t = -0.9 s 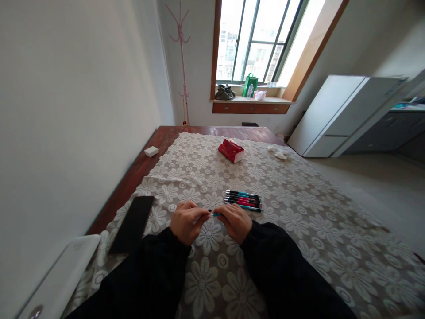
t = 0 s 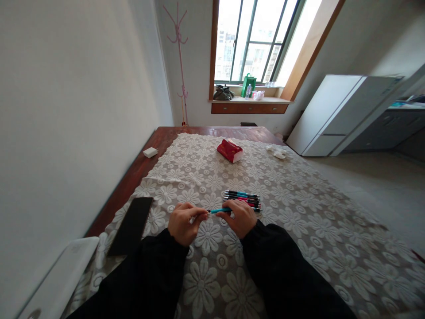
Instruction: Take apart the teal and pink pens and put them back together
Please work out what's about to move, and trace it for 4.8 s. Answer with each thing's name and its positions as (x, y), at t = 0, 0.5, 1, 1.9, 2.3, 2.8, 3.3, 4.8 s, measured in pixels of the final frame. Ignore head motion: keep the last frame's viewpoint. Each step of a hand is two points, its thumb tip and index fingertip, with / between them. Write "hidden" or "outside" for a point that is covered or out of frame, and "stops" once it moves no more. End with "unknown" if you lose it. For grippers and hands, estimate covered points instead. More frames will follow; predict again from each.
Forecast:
teal pen: (219, 211) (216, 214) (217, 214) (218, 214) (224, 206) (229, 212) (229, 214) (219, 213)
left hand: (205, 214)/(207, 213) (204, 214)/(206, 214) (204, 215)/(207, 215) (210, 220)/(206, 202) (199, 212)/(203, 210) (198, 213)/(201, 208) (203, 214)/(204, 215) (204, 213)/(205, 213)
right hand: (216, 213)/(223, 211) (215, 217)/(220, 215) (217, 217)/(220, 215) (218, 215)/(215, 216) (224, 207)/(220, 207) (225, 210)/(223, 212) (224, 212)/(221, 212) (219, 214)/(215, 214)

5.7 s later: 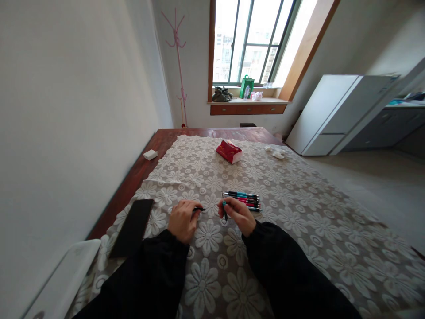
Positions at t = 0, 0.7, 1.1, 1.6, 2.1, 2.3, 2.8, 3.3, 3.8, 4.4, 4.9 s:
teal pen: (224, 207) (222, 207) (222, 207) (223, 208) (220, 210) (216, 213) stops
black pen grip section: (200, 209) (199, 206) (200, 207) (199, 207) (203, 209) (206, 212) (207, 215) (206, 214) (206, 213) (208, 211) (209, 212)
left hand: (199, 211)/(203, 208) (197, 208)/(202, 206) (199, 209)/(204, 207) (196, 209)/(202, 206) (201, 211)/(206, 208) (206, 215)/(210, 211) (208, 218)/(211, 214) (207, 217)/(210, 213) (206, 215)/(209, 212) (203, 210)/(203, 217) (204, 212)/(204, 217)
right hand: (224, 205)/(219, 207) (224, 209)/(219, 209) (223, 209)/(219, 209) (223, 209)/(220, 209) (221, 211)/(217, 211) (218, 216)/(212, 213) (218, 218)/(217, 217) (215, 219)/(216, 214) (215, 218)/(215, 214) (217, 214)/(218, 213) (219, 213)/(220, 217)

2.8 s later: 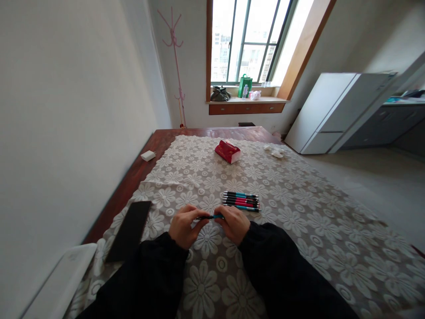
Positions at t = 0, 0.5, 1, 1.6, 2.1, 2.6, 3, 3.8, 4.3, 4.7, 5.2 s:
teal pen: (215, 216) (215, 217) (214, 216) (215, 213) (214, 214) (214, 215) (212, 205) (207, 216) (202, 215) (206, 215) (246, 217)
black pen grip section: (205, 216) (204, 216) (204, 215) (206, 213) (207, 213) (208, 216) (201, 206) (194, 217) (186, 214) (193, 214) (236, 218)
left hand: (206, 220)/(209, 215) (205, 218)/(208, 215) (204, 217)/(207, 213) (201, 211)/(201, 218) (202, 213)/(202, 219) (204, 215)/(204, 217) (196, 207)/(196, 209) (187, 206)/(180, 224) (180, 202)/(174, 222) (187, 204)/(181, 223) (208, 218)/(209, 224)
right hand: (216, 219)/(215, 218) (214, 221)/(214, 216) (213, 219)/(214, 215) (215, 216)/(216, 215) (217, 214)/(218, 218) (216, 216)/(217, 219) (224, 205)/(221, 202) (221, 217)/(225, 223) (227, 220)/(208, 212) (227, 214)/(214, 211) (261, 218)/(258, 219)

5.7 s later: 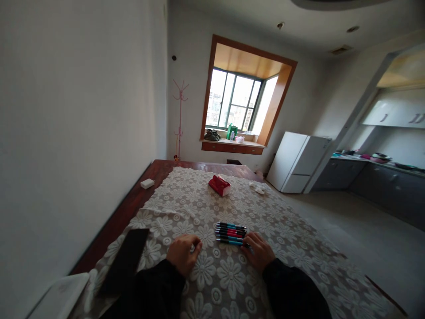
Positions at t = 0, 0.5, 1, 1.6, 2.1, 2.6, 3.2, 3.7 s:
bunch of teal and pink pens: (230, 231) (230, 231) (230, 231) (224, 230) (204, 234) (189, 235) (193, 235) (189, 215)
pink pen: hidden hidden hidden hidden hidden hidden (210, 229) (220, 221)
left hand: (200, 243)/(201, 247) (147, 239)/(142, 228) (179, 242)/(179, 227) (210, 248)/(211, 246) (210, 244)/(205, 224) (202, 231)/(197, 236) (204, 233)/(198, 238) (191, 224)/(191, 216)
right hand: (244, 245)/(243, 246) (242, 247)/(239, 239) (240, 250)/(234, 227) (233, 240)/(228, 230) (197, 240)/(196, 236) (199, 248)/(201, 222) (210, 232)/(208, 222) (221, 220)/(220, 218)

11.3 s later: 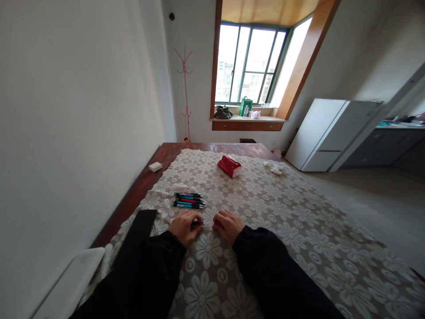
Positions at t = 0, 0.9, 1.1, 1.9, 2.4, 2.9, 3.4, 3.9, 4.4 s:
pink pen: (216, 223) (223, 223) (218, 228) (210, 226) (210, 225) (217, 229) (212, 226) (207, 232) (210, 231)
right hand: (215, 226)/(215, 225) (222, 223)/(222, 225) (216, 226)/(218, 227) (212, 227)/(208, 228) (216, 226)/(209, 226) (215, 231)/(215, 229) (210, 229)/(211, 228) (210, 236)/(201, 228) (218, 231)/(217, 229)

